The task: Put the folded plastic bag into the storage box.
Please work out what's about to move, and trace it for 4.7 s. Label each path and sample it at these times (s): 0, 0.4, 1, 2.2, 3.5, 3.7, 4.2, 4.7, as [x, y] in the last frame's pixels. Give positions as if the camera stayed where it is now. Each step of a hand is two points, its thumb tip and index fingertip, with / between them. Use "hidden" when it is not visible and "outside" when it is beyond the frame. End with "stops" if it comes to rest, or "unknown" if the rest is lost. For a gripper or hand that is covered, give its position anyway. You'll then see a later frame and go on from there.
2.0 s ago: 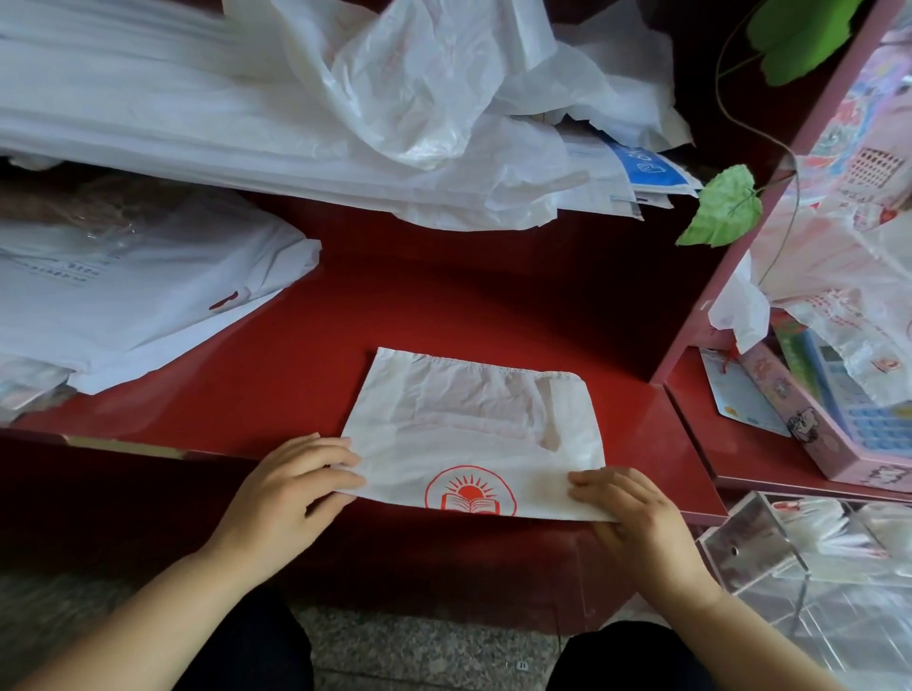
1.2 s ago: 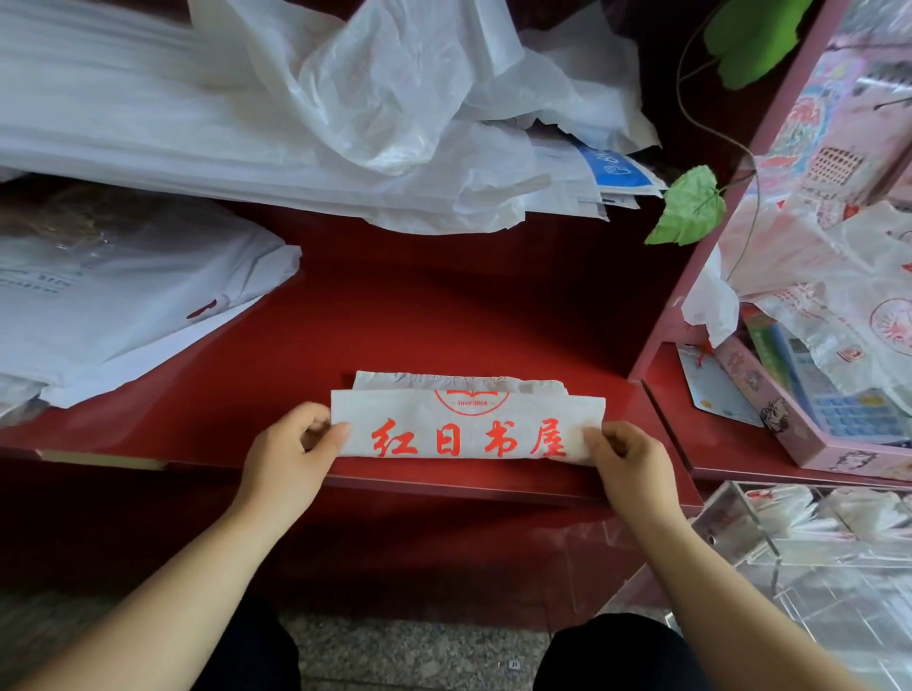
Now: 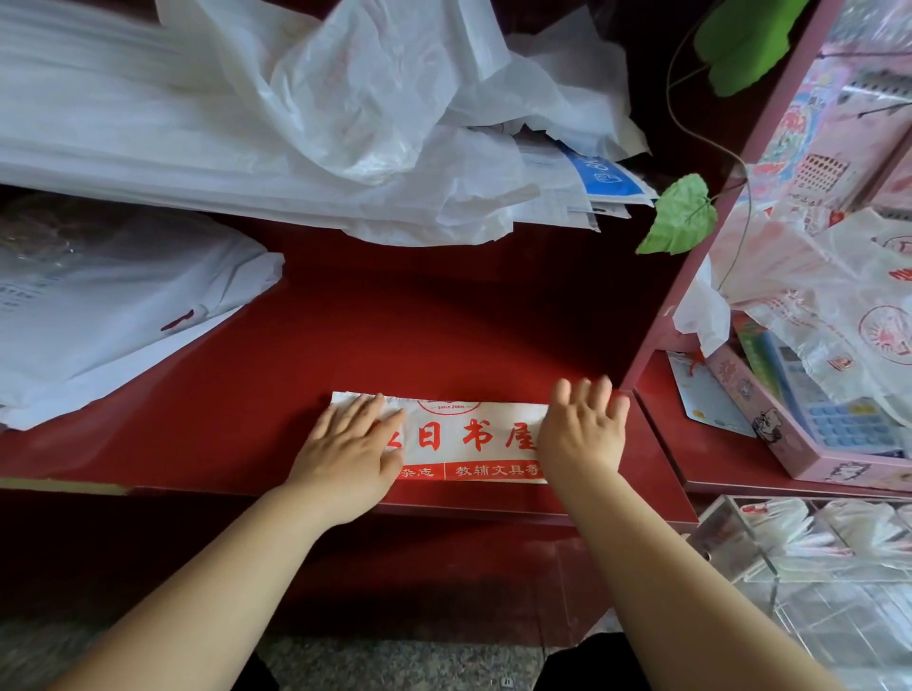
white plastic bag with red print: [453, 439] [466, 445] [491, 460] [468, 472] [483, 432] [482, 439] [481, 444] [479, 430]
left hand: [400, 427]/[406, 385] [402, 426]/[416, 383] [418, 426]/[409, 424] [380, 546]/[421, 509] [483, 413]/[440, 358] [471, 445]/[436, 372] [450, 468]/[450, 395] [456, 468]/[443, 401]
right hand: [560, 406]/[566, 378] [442, 424]/[458, 389] [521, 447]/[526, 406] [480, 524]/[486, 481] [524, 430]/[525, 429] [523, 440]/[529, 418] [518, 447]/[500, 425] [507, 395]/[538, 371]

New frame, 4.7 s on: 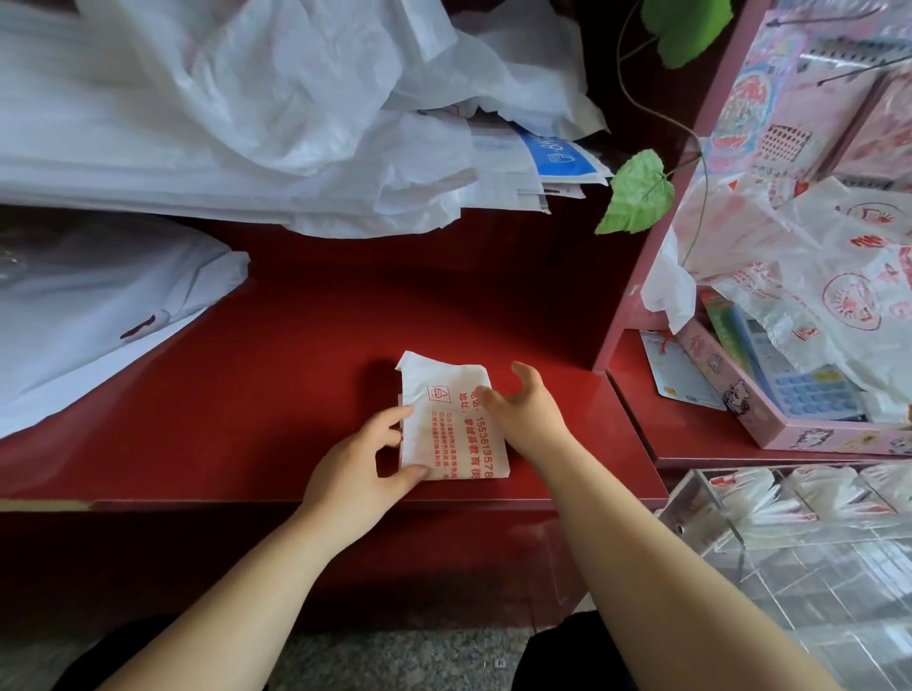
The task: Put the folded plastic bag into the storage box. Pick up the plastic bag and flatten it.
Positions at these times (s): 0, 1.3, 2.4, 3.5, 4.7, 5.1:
white plastic bag with red print: [450, 420] [452, 431] [448, 444] [457, 494] outside outside
left hand: [427, 459]/[412, 394] [438, 424]/[441, 381] [409, 433]/[399, 426] [422, 520]/[450, 470] outside outside
right hand: [476, 384]/[509, 357] [468, 375]/[471, 337] [483, 421]/[497, 404] [487, 518]/[469, 483] outside outside

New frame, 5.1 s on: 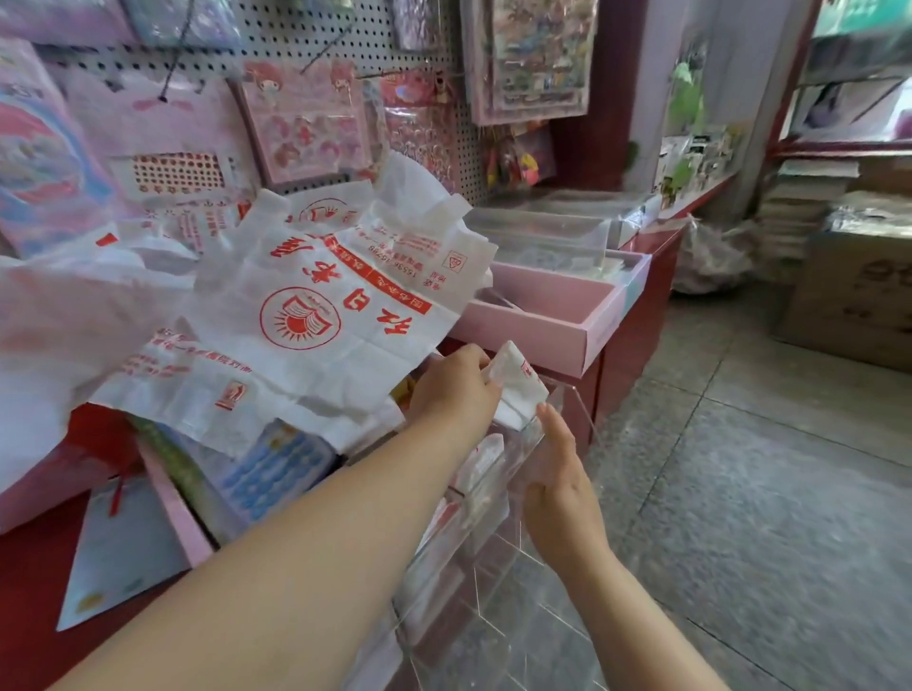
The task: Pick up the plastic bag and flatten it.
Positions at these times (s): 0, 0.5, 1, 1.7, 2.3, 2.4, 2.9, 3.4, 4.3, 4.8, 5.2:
white plastic bag with red print: [514, 385] [522, 415] [497, 425] [497, 425] [497, 425] [497, 425] [497, 425] hidden hidden hidden hidden
white plastic bag with red print: [321, 302] [321, 302] [321, 302] [348, 291] outside outside outside hidden outside outside outside
left hand: [491, 367]/[484, 361] [485, 424]/[494, 376] outside outside unknown
right hand: [537, 482]/[535, 396] [557, 506]/[547, 426] [260, 560]/[260, 508] [214, 401]/[222, 388] unknown

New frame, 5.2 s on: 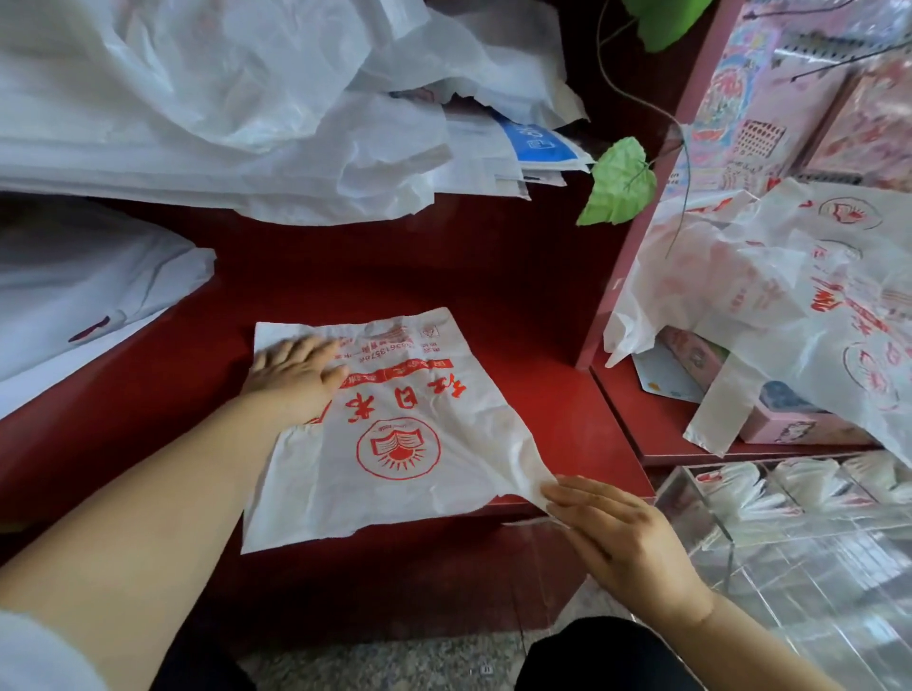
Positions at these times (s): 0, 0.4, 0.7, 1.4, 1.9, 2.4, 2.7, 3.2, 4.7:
white plastic bag with red print: [388, 427] [377, 427] [376, 430] [388, 417] [379, 423] [369, 419] [372, 416] [357, 424] [367, 426]
left hand: [340, 360]/[335, 328] [350, 410]/[329, 376] [266, 538]/[243, 502] [237, 395]/[284, 373] [274, 384]/[254, 367] [341, 464]/[313, 486] [352, 480]/[312, 501] [308, 399]/[297, 365] [296, 405]/[285, 359]
right hand: [554, 502]/[539, 502] [529, 515]/[528, 452] [510, 509]/[495, 482] [527, 387]/[514, 387] [470, 389]/[488, 400] [473, 380]/[484, 343] [371, 492]/[358, 418] [409, 397]/[409, 343] [424, 392]/[434, 354]

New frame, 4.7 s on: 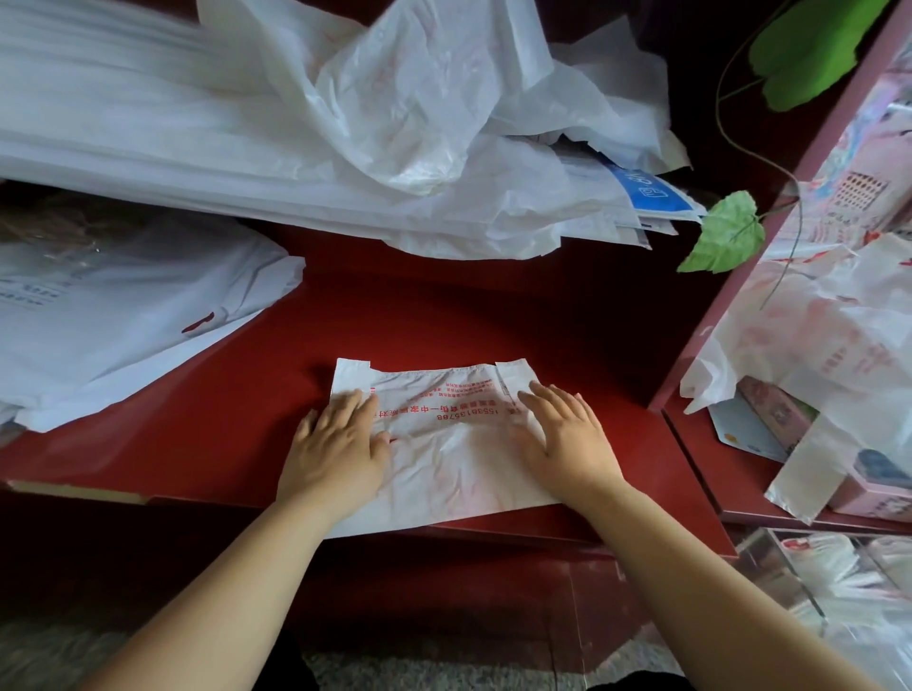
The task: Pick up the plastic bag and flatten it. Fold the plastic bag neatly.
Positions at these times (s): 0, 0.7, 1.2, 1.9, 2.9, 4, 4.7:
white plastic bag with red print: [445, 445] [445, 457] [466, 462] [473, 468] [457, 456] [469, 460] [455, 493]
left hand: [381, 416]/[372, 371] [350, 535]/[401, 508] [367, 532]/[414, 520] [342, 470]/[333, 501] [333, 447]/[336, 414] [420, 453]/[397, 398] [348, 544]/[388, 531]
right hand: [508, 419]/[511, 381] [491, 590]/[517, 445] [500, 550]/[486, 510] [597, 511]/[589, 504] [568, 428]/[576, 442] [551, 456]/[570, 424] [450, 555]/[441, 504]

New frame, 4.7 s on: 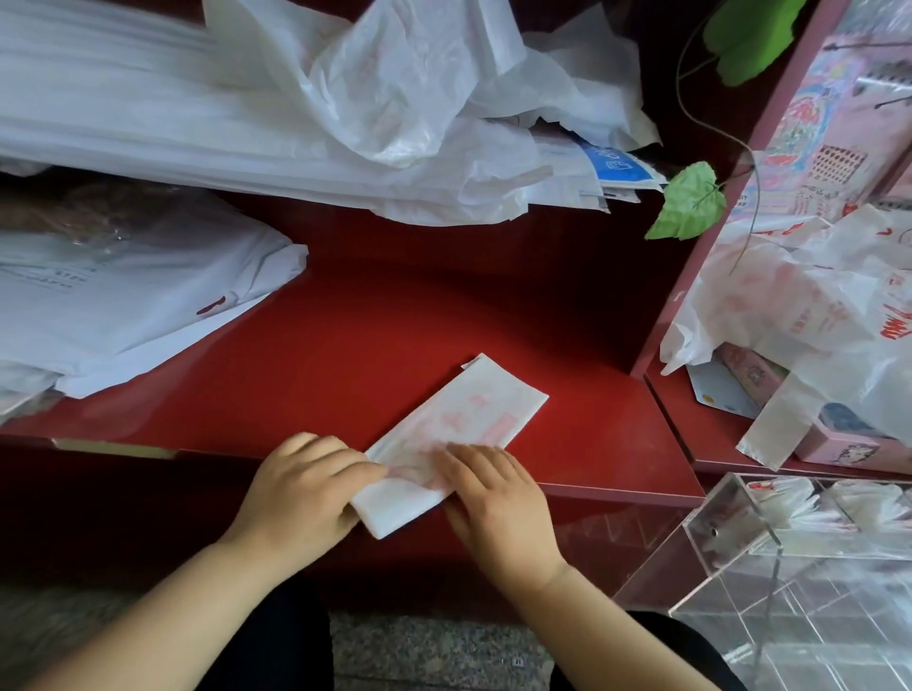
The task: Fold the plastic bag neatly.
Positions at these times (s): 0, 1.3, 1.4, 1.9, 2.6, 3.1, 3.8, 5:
white plastic bag with red print: [445, 442] [491, 418] [490, 418] [475, 429] [455, 430] [448, 427] [461, 428] [864, 542]
left hand: [349, 483]/[385, 475] [461, 452]/[446, 420] [462, 443]/[450, 416] [483, 482]/[467, 447] [439, 455]/[429, 450] [410, 424]/[402, 418] [480, 498]/[470, 383] [826, 528]/[863, 517]
right hand: [441, 496]/[433, 453] [529, 427]/[531, 399] [527, 426]/[525, 398] [516, 425]/[518, 394] [494, 462]/[487, 448] [490, 406]/[489, 407] [486, 423]/[463, 386] outside/[907, 542]

